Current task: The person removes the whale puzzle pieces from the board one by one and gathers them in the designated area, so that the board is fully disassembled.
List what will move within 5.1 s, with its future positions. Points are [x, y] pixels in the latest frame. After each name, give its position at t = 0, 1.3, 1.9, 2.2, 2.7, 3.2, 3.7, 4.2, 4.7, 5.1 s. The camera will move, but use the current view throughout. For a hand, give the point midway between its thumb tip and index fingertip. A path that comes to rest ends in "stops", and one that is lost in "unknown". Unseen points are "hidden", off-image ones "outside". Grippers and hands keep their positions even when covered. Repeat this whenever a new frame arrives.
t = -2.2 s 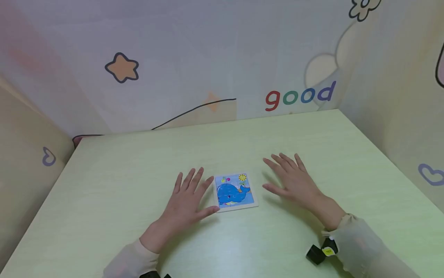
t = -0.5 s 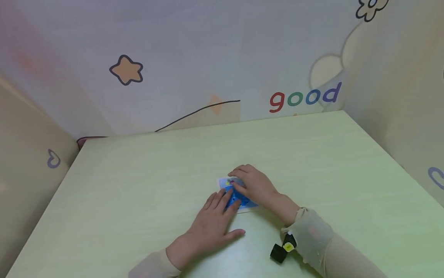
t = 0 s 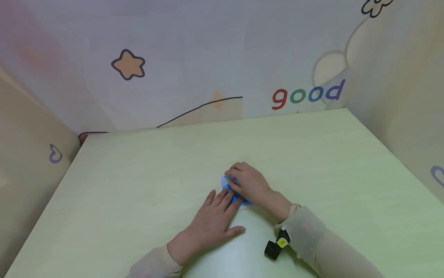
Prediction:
pale blue corner puzzle piece: [228, 181] [234, 175] [254, 173] [262, 176] [265, 178] [265, 178] [265, 179] [264, 181] [264, 181] hidden
right hand: [229, 176] [236, 168] [254, 165] [261, 168] [264, 170] [263, 169] [262, 168] [255, 165] [247, 168] [241, 171]

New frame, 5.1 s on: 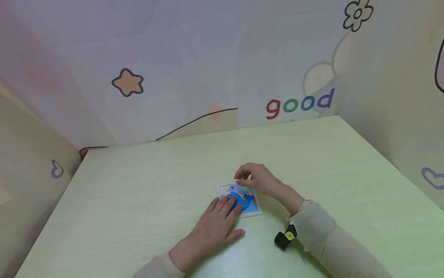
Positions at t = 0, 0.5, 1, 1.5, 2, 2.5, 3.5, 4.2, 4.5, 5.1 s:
puzzle piece with magenta spot: [235, 188] [234, 186] [235, 187] [235, 187] [234, 186] [235, 187] [236, 186] [248, 177] [257, 177] [269, 182]
right hand: [238, 179] [233, 183] [231, 185] [231, 187] [231, 187] [230, 185] [234, 180] [245, 171] [253, 171] [265, 174]

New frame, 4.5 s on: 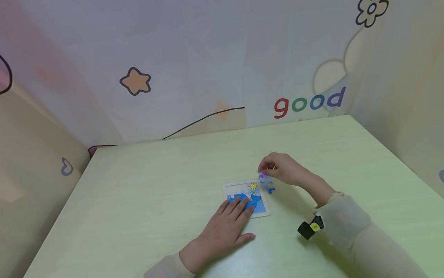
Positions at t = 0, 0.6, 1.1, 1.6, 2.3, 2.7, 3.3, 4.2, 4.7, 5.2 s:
puzzle piece with magenta spot: [265, 178] [278, 182] [283, 184] stops
right hand: [261, 171] [274, 174] [277, 177] [277, 177] [269, 175] [263, 176] [254, 183] [252, 188] [251, 185] [252, 181]

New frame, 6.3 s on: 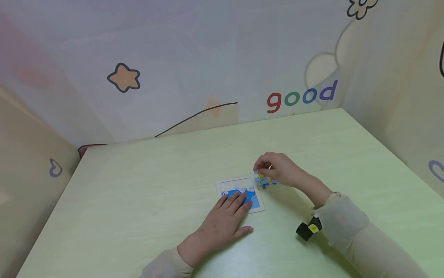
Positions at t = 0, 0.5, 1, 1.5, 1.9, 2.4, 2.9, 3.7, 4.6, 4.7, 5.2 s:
puzzle piece with yellow sun: [261, 175] [274, 173] [286, 174] [291, 176] stops
right hand: [258, 169] [269, 167] [279, 169] [283, 170] [285, 170] [285, 169] [280, 168] [264, 171] [248, 186] stops

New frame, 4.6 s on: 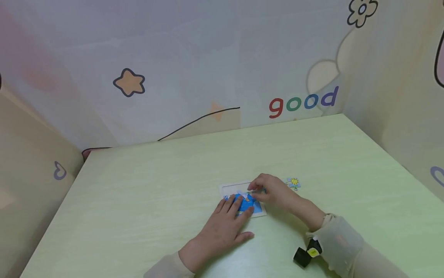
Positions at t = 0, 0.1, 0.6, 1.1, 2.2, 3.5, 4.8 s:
whale tail puzzle piece: [253, 198] [253, 198] [253, 198] [253, 197] [254, 195] [283, 185] [299, 193]
right hand: [251, 190] [250, 191] [251, 192] [250, 191] [253, 188] [280, 178] [295, 186]

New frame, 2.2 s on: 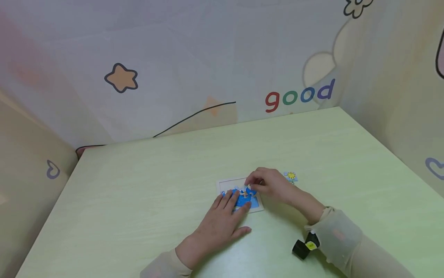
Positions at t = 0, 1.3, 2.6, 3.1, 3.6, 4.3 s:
whale tail puzzle piece: [250, 191] [279, 180] [294, 188] stops
right hand: [249, 183] [276, 173] [291, 181] [290, 179] [287, 173] [266, 173]

